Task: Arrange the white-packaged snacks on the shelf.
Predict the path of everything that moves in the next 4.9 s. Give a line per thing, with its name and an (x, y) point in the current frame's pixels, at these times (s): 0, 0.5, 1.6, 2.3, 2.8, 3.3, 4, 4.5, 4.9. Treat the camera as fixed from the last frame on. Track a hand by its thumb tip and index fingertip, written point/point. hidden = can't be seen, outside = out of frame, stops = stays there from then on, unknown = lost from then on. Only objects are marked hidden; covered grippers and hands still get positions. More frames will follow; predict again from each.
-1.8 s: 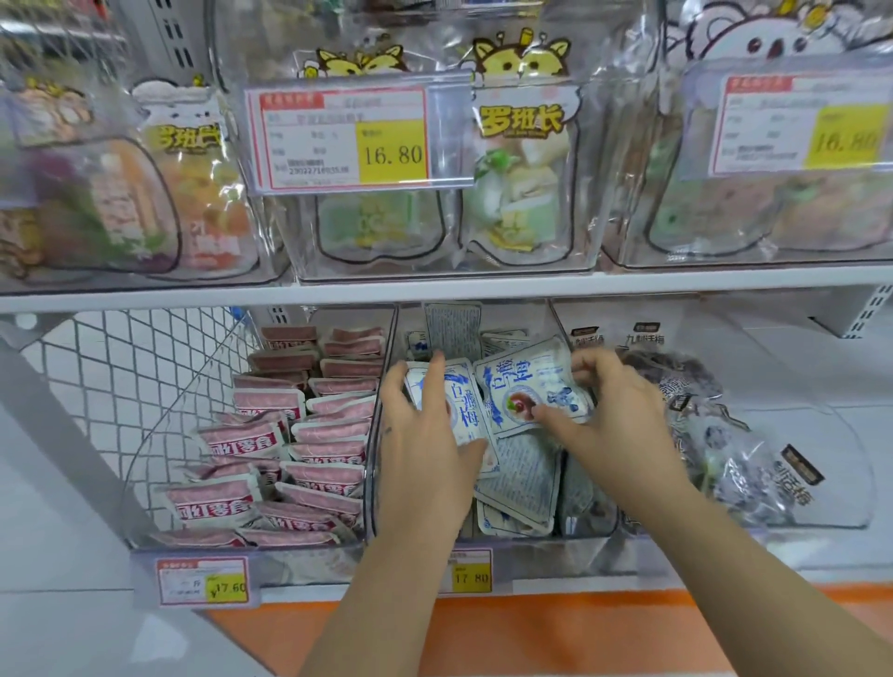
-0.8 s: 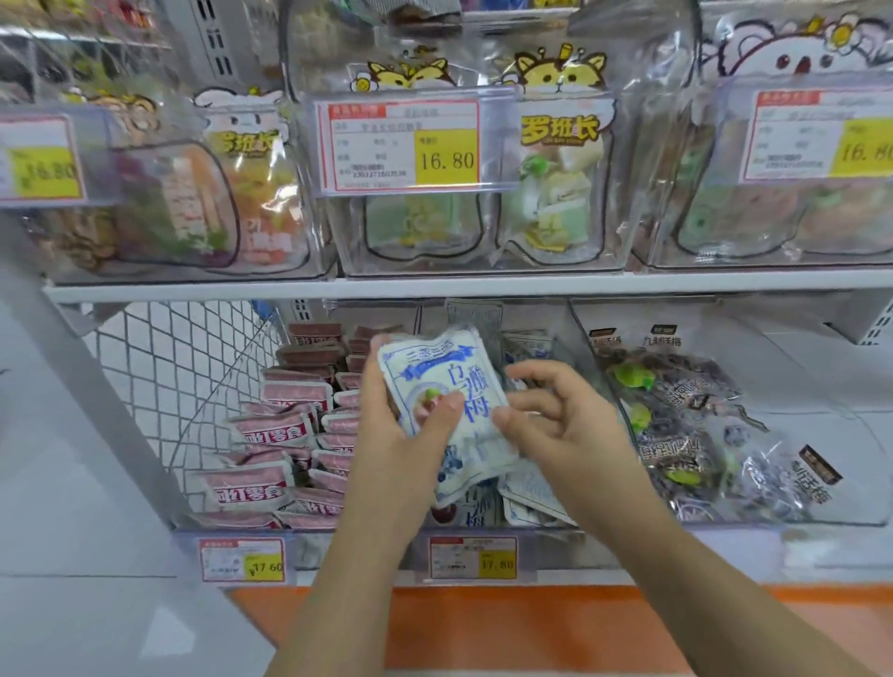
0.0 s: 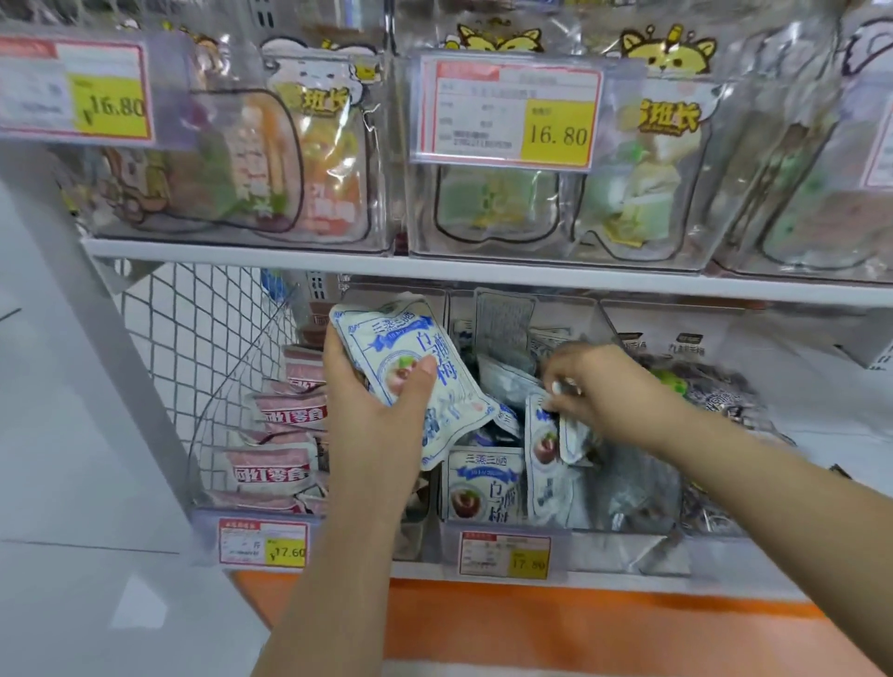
white and blue plum snack packet: (412, 377) (413, 365) (402, 368) (377, 361) (445, 373) (481, 367) (463, 363) (643, 437) (667, 472)
white and blue plum snack packet: (553, 440) (506, 347) (547, 456) (484, 482) (499, 467) (499, 467) (499, 467) hidden hidden
white and blue plum snack packet: hidden hidden hidden hidden hidden (589, 489) (553, 349) (738, 400) (732, 385)
left hand: (429, 360)/(351, 311) (431, 350)/(352, 305) (423, 347)/(354, 310) (393, 340)/(339, 311) (454, 353)/(397, 310) (488, 352)/(446, 312) (467, 345)/(435, 321) (646, 437)/(615, 392) (684, 489)/(652, 418)
right hand: (539, 398)/(548, 397) (543, 307)/(554, 330) (501, 433)/(508, 406) (477, 483)/(475, 489) (638, 407)/(620, 395) (599, 454)/(597, 449) (603, 327)/(617, 350) (833, 416)/(861, 449) (845, 389)/(868, 420)

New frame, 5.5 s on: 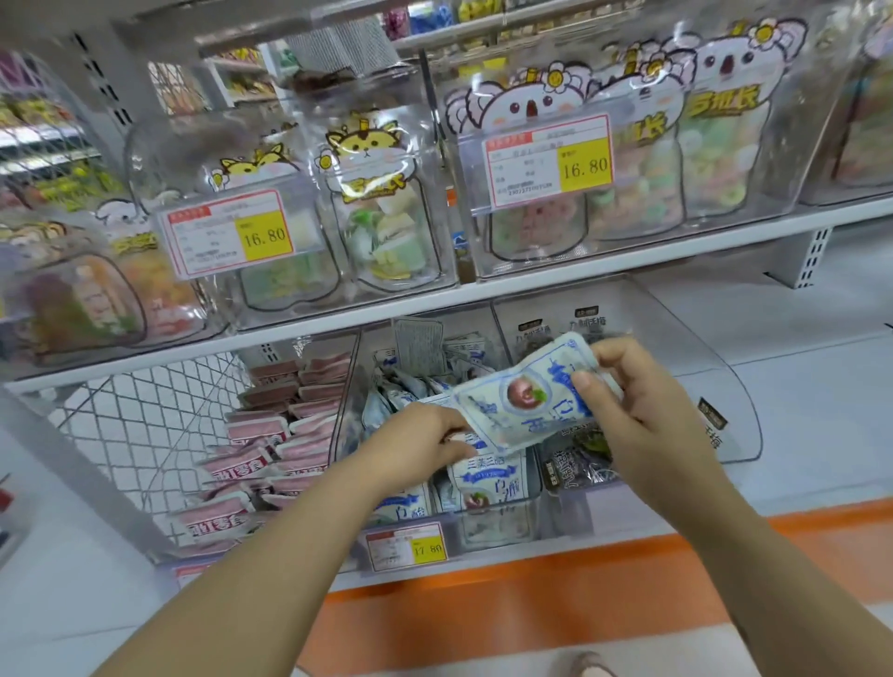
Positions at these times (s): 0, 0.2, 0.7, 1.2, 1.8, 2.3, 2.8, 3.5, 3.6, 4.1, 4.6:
white and blue plum snack packet: (488, 472) (467, 463) (490, 492) stops
white and blue plum snack packet: (530, 396) (508, 448) (491, 468) (511, 465) stops
white and blue plum snack packet: hidden (462, 410) (462, 410) (462, 410) (459, 381) (376, 404) (318, 406) (297, 407) (298, 407) (295, 412) (303, 408)
white and blue plum snack packet: hidden hidden hidden hidden hidden hidden hidden (405, 393) (422, 354) hidden hidden
left hand: (474, 446)/(474, 438) (456, 435)/(460, 428) (468, 450)/(476, 464) (475, 452)/(486, 440) (348, 386)/(357, 368) (337, 387)/(337, 374) (286, 390)/(279, 385) (265, 394)/(248, 388) (266, 396)/(247, 390) (262, 403)/(253, 395) (273, 398)/(261, 396)
right hand: (570, 370)/(569, 378) (522, 410)/(520, 417) (520, 504)/(496, 505) (493, 410)/(473, 408) (423, 386)/(437, 380) (390, 410)/(391, 400) (412, 443)/(423, 419) (431, 357)/(447, 377) (456, 334)/(458, 356) (398, 425)/(386, 424) (410, 409)/(414, 415)

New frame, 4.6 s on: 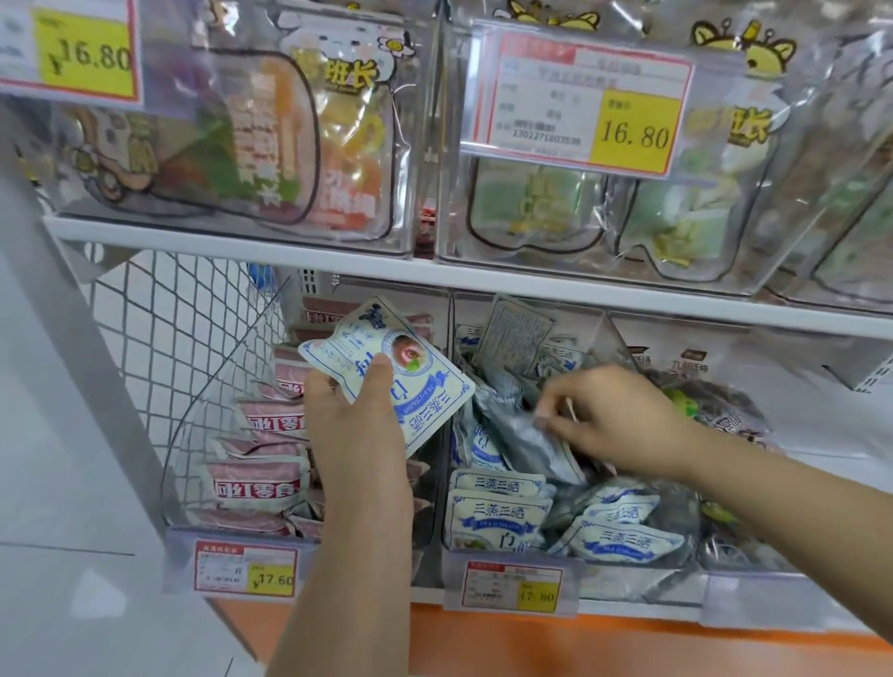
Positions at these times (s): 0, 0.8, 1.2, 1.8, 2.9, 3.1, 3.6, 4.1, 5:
white and blue plum snack packet: (391, 371) (393, 373) (395, 375) (397, 372) (390, 368) (387, 367) (385, 367) (495, 385) (533, 408)
white and blue plum snack packet: hidden hidden hidden hidden hidden (476, 443) (508, 478) (505, 490) (528, 483)
left hand: (384, 352)/(369, 345) (392, 350)/(365, 337) (396, 344)/(363, 346) (392, 351)/(379, 340) (384, 351)/(370, 336) (380, 352)/(368, 337) (381, 353)/(369, 341) (495, 399)/(489, 360) (499, 430)/(474, 386)
right hand: (536, 415)/(539, 424) (501, 445)/(483, 445) (493, 498)/(496, 467) (512, 454)/(496, 467) (444, 462)/(476, 469) (474, 439)/(508, 445) (516, 451)/(535, 464) (534, 490)/(514, 469) (572, 415)/(579, 409)

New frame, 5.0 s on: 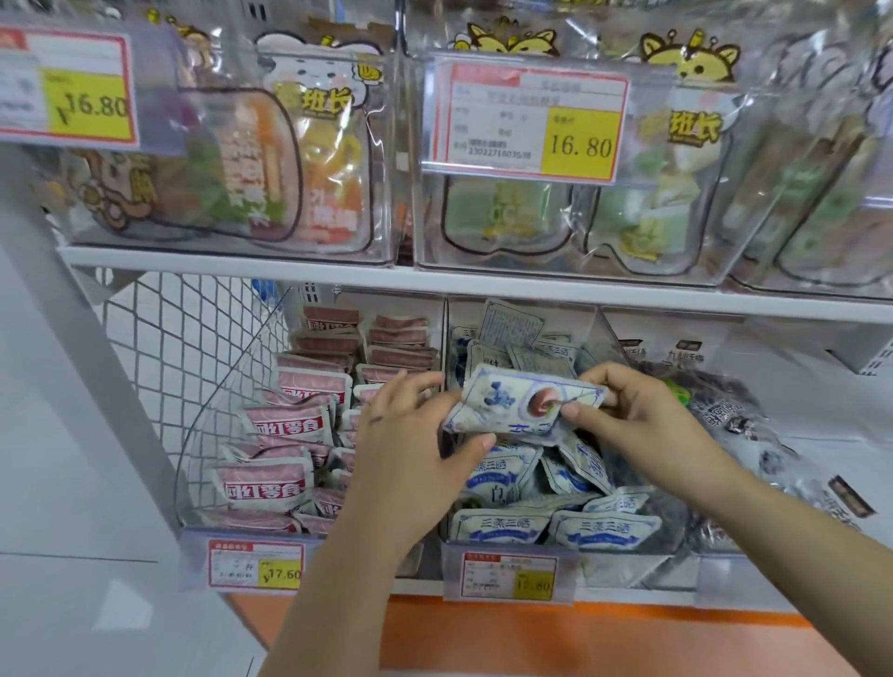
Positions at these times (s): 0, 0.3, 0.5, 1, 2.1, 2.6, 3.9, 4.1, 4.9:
white and blue plum snack packet: (526, 403) (570, 368) (552, 383) (548, 402) hidden hidden hidden hidden hidden
white and blue plum snack packet: hidden hidden hidden hidden (498, 413) (512, 417) (504, 461) stops
white and blue plum snack packet: hidden hidden hidden hidden hidden hidden (518, 408) (516, 412) (494, 433)
left hand: (491, 425)/(467, 383) (471, 419)/(468, 380) (477, 427)/(490, 397) (500, 447)/(502, 445) (487, 461)/(492, 463) (488, 462)/(495, 460) (485, 453)/(497, 454) (485, 452)/(499, 455) (473, 458)/(477, 446)
right hand: (560, 408)/(567, 402) (597, 375)/(610, 368) (602, 376)/(603, 375) (577, 375)/(570, 364) (519, 394)/(508, 396) (534, 389)/(538, 397) (551, 388)/(538, 386) (551, 399)/(536, 396) (499, 416)/(476, 411)

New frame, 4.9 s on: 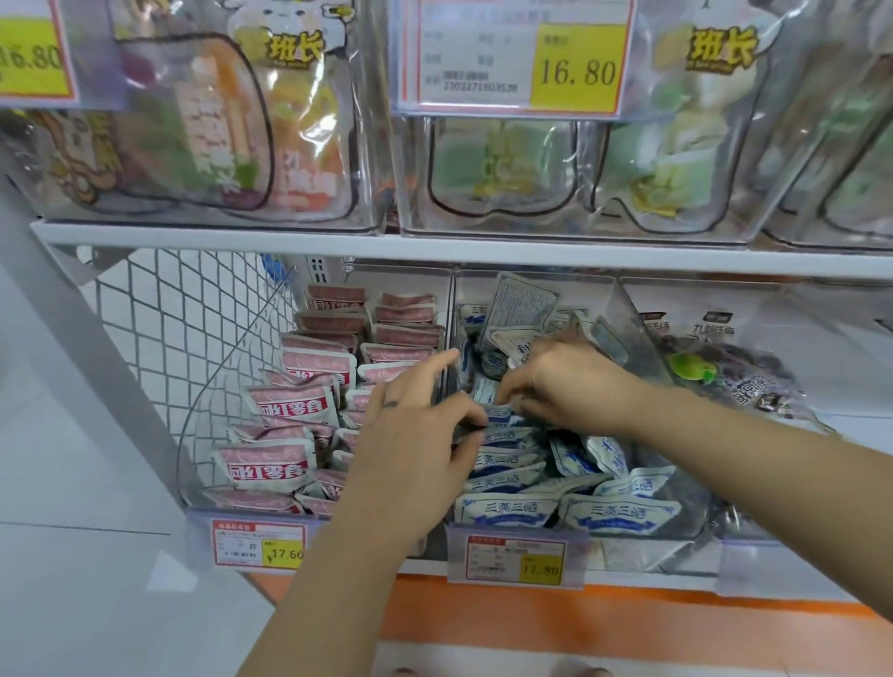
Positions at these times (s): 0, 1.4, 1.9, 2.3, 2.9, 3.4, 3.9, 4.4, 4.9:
white and blue plum snack packet: hidden (572, 366) (572, 366) (563, 360) (682, 356) (802, 374) (807, 373) (813, 368) (805, 395)
white and blue plum snack packet: hidden hidden hidden hidden hidden (604, 436) (610, 434) (589, 400) (621, 399)
left hand: (478, 438)/(482, 427) (639, 448)/(636, 459) (635, 500)/(630, 507) (614, 408)/(587, 386) (625, 368)/(643, 362) (598, 445)/(575, 445) (600, 437)/(584, 423) (587, 343)/(603, 341) (623, 324)/(631, 322)
right hand: (507, 395)/(484, 391) (697, 505)/(654, 530) (681, 508)/(658, 503) (673, 511)/(656, 515) (747, 411)/(725, 379) (792, 371)/(802, 373) (796, 367)/(799, 369) (793, 366)/(804, 364) (755, 409)/(773, 390)

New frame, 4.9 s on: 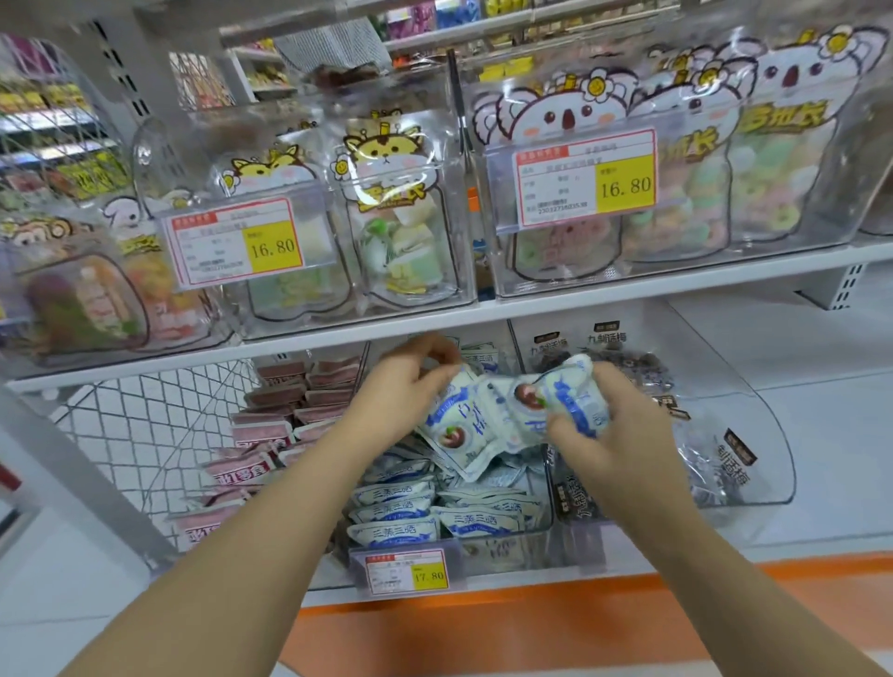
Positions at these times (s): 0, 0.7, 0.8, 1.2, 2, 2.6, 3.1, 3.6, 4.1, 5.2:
white and blue plum snack packet: (553, 401) (489, 451) (485, 456) (475, 475) stops
white and blue plum snack packet: (466, 423) (478, 443) (475, 449) hidden hidden hidden hidden hidden hidden hidden
left hand: (459, 362)/(463, 360) (477, 426)/(494, 426) (463, 441)/(481, 435) (460, 459)/(476, 456) (445, 458)/(443, 457) (440, 459)/(444, 448) (456, 472)/(466, 460) (440, 450)/(457, 452) (439, 463)/(452, 438) (442, 415)/(465, 415)
right hand: (544, 415)/(546, 399) (503, 500)/(494, 440) (499, 498)/(495, 456) (495, 471)/(490, 469) (496, 468)/(491, 468) (497, 467)/(492, 471) (498, 467)/(495, 472) (503, 458)/(502, 466) (498, 466)/(499, 471) (499, 441)/(494, 448)

